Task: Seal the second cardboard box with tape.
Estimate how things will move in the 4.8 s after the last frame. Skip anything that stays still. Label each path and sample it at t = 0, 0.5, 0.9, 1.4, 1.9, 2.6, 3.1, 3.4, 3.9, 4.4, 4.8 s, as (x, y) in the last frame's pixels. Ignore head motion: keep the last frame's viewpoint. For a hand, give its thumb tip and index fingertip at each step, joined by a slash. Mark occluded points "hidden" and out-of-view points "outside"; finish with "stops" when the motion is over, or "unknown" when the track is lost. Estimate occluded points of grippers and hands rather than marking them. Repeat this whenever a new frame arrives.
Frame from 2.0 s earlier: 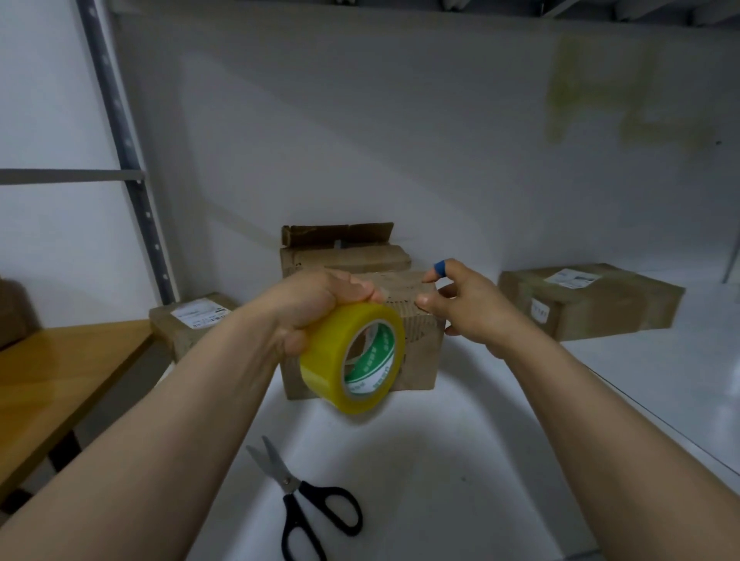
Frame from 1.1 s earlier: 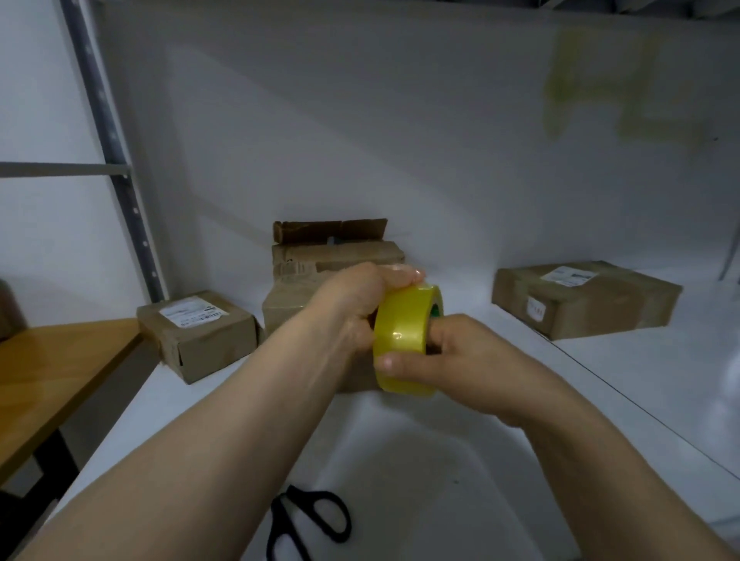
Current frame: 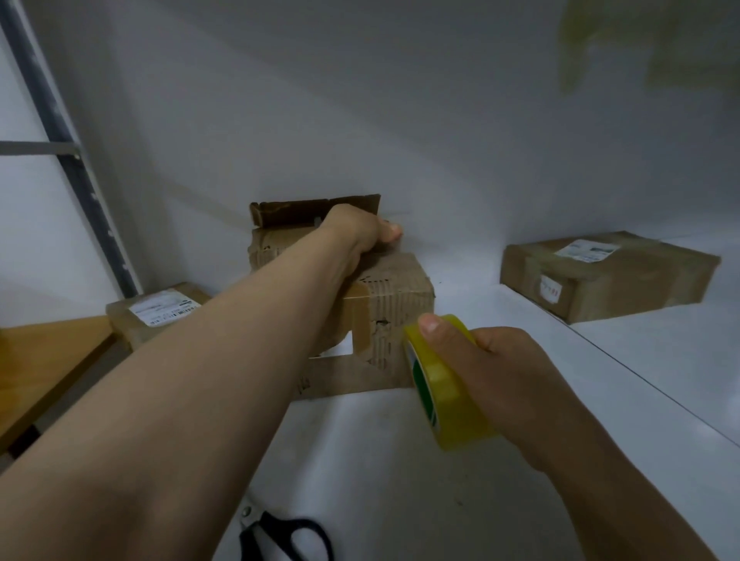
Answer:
yellowish roll of packing tape: (449, 383) (444, 385) (445, 385) (438, 392) (438, 389) (446, 315) (410, 268) (400, 266) (416, 392) (420, 455) (416, 440)
brown cardboard box with a "220" label: (355, 327) (355, 327) (355, 327) (355, 327) (347, 336) (334, 355) (330, 354) (331, 352) (323, 356) (330, 360) (331, 355)
left hand: (405, 232)/(377, 241) (400, 247)/(368, 246) (391, 245)/(376, 248) (372, 215)/(376, 218) (423, 321)/(419, 254) (393, 289)/(399, 294) (380, 315)/(395, 265) (417, 370)/(396, 289) (394, 353)/(381, 293) (388, 380)/(413, 300) (387, 363)/(423, 288)
right hand: (429, 311)/(453, 381) (433, 320)/(442, 378) (439, 325)/(444, 379) (425, 328)/(449, 394) (425, 334)/(444, 379) (450, 265)/(425, 300) (399, 241)/(391, 258) (387, 248)/(381, 260) (388, 343)/(391, 372) (410, 413)/(401, 430) (410, 388)/(387, 405)

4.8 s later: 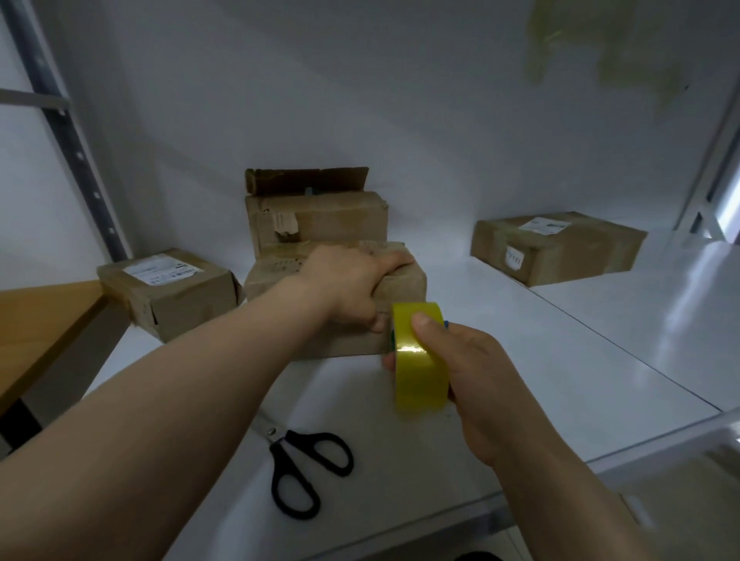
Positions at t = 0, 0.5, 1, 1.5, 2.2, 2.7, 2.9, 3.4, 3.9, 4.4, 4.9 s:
yellowish roll of packing tape: (420, 357) (431, 276) (418, 195) (425, 205) (475, 236) (463, 329) (453, 354) (461, 352) (504, 278) (456, 370) (472, 318)
left hand: (384, 311)/(415, 247) (399, 263)/(397, 252) (381, 246)/(392, 215) (378, 302)/(384, 217) (400, 286)/(403, 226) (401, 274)/(397, 225) (400, 279)/(397, 226) (405, 283)/(401, 226) (397, 257)/(404, 234) (395, 249)/(416, 237) (384, 258)/(393, 238)
right hand: (415, 316)/(394, 334) (440, 260)/(406, 254) (445, 142)/(405, 175) (418, 158)/(417, 186) (486, 181)/(460, 217) (475, 296)/(445, 309) (460, 321)/(443, 347) (459, 318)/(443, 336) (510, 231)/(479, 250) (453, 332)/(442, 346) (479, 281)/(449, 296)

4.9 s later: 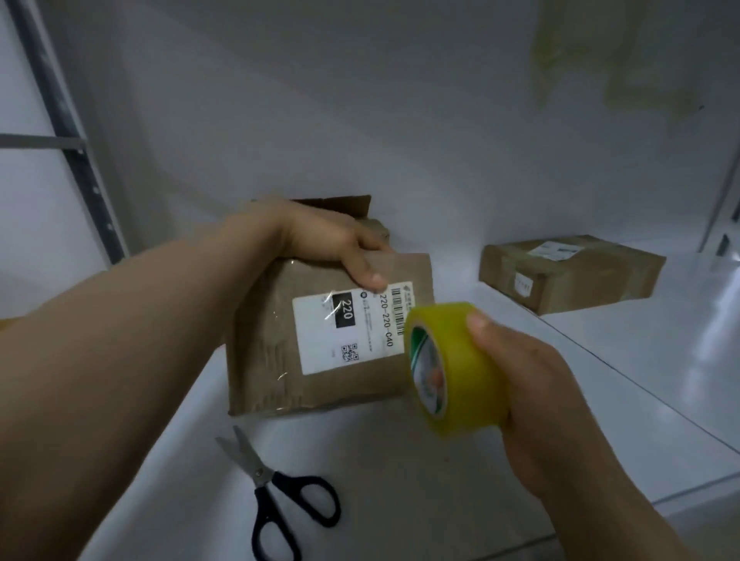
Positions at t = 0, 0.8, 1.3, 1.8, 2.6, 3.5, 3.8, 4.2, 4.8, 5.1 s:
yellowish roll of packing tape: (456, 367) (407, 274) (451, 314) (442, 426) (411, 427) (411, 427) (411, 427) (412, 435) (436, 433) (420, 436)
brown cardboard box with a "220" label: (330, 330) (348, 372) (348, 371) (340, 354) (342, 329) stops
black-handled scissors: (268, 481) (268, 481) (268, 481) (268, 481) (268, 481) (333, 506) (423, 302) (375, 299) (381, 299) (384, 297)
left hand: (377, 292)/(389, 270) (384, 320)/(373, 320) (407, 382)/(383, 272) (384, 362)/(399, 271) (398, 340)/(432, 297) (353, 337)/(363, 342) (359, 327)/(371, 338) (440, 371)/(430, 377) (448, 355)/(441, 400) (442, 369)/(434, 367)
right hand: (468, 322)/(436, 338) (413, 251)/(395, 269) (451, 236)/(430, 278) (454, 364)/(420, 386) (452, 322)/(460, 367) (343, 507)/(348, 479) (460, 324)/(433, 303) (410, 316)/(385, 283) (411, 314)/(388, 284) (412, 321)/(390, 287)

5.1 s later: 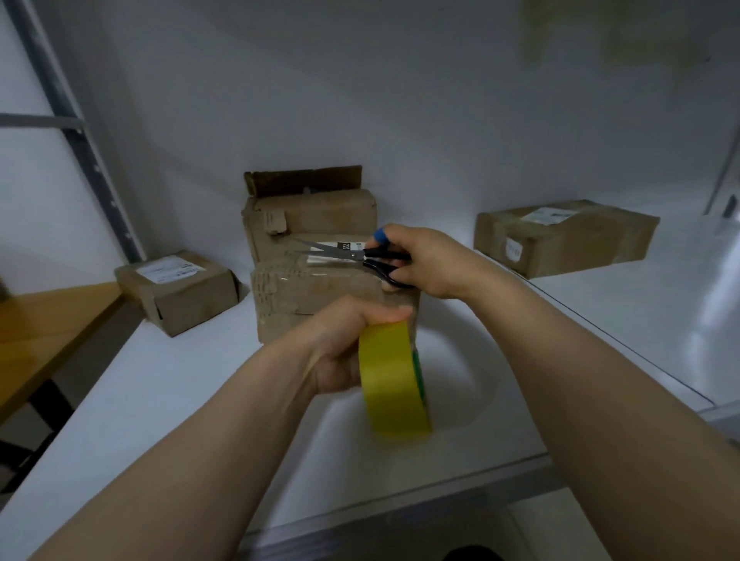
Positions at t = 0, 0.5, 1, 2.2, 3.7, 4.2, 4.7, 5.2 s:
yellowish roll of packing tape: (393, 379) (391, 367) (376, 360) (371, 358) (355, 249) (356, 375) (331, 363) (341, 361)
brown cardboard box with a "220" label: (333, 289) (333, 289) (333, 289) (338, 289) (286, 308) (286, 305) (273, 274) (275, 271)
black-handled scissors: (363, 257) (366, 256) (389, 234) (371, 345) (371, 345) (371, 345) (371, 345) (427, 326)
left hand: (414, 320)/(412, 322) (385, 318)/(403, 321) (296, 291)/(241, 233) (301, 324)/(282, 265) (342, 292)/(348, 251) (346, 295)/(365, 234) (330, 269)/(280, 271) (339, 285)/(351, 287)
right hand: (393, 280)/(373, 249) (385, 293)/(382, 247) (401, 267)/(407, 231) (344, 395)/(356, 316) (326, 168)/(305, 222) (313, 379)/(328, 370) (310, 382)/(306, 357) (434, 322)/(447, 335)

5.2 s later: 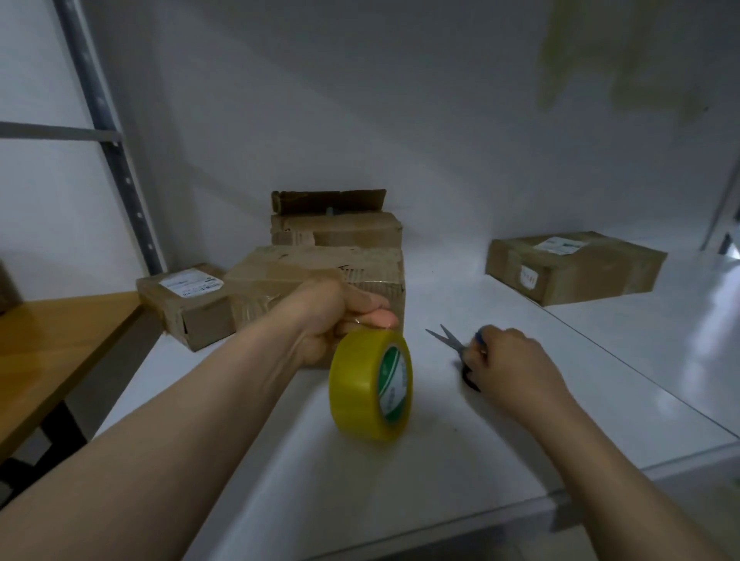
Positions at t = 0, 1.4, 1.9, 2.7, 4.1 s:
yellowish roll of packing tape: (371, 383) (356, 381) (350, 389) (273, 421) (254, 415)
black-handled scissors: (465, 353) (414, 300) (404, 304) (406, 416) (406, 416)
left hand: (379, 309)/(391, 311) (361, 303)/(365, 312) (359, 311)/(365, 325) (290, 322)/(300, 333) (262, 281)/(271, 294)
right hand: (466, 348)/(478, 361) (442, 303)/(445, 317) (435, 315)/(429, 319) (354, 255)/(365, 249) (279, 302)/(336, 314)

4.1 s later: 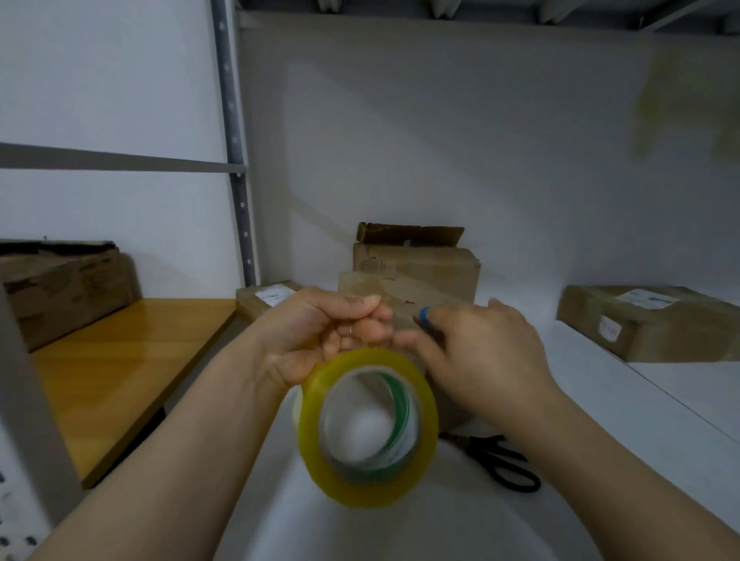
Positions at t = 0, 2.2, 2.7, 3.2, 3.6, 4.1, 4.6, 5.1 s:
yellowish roll of packing tape: (365, 427) hidden hidden hidden (562, 377) (572, 384) (569, 388) (556, 395)
brown cardboard box with a "220" label: (399, 324) (410, 367) stops

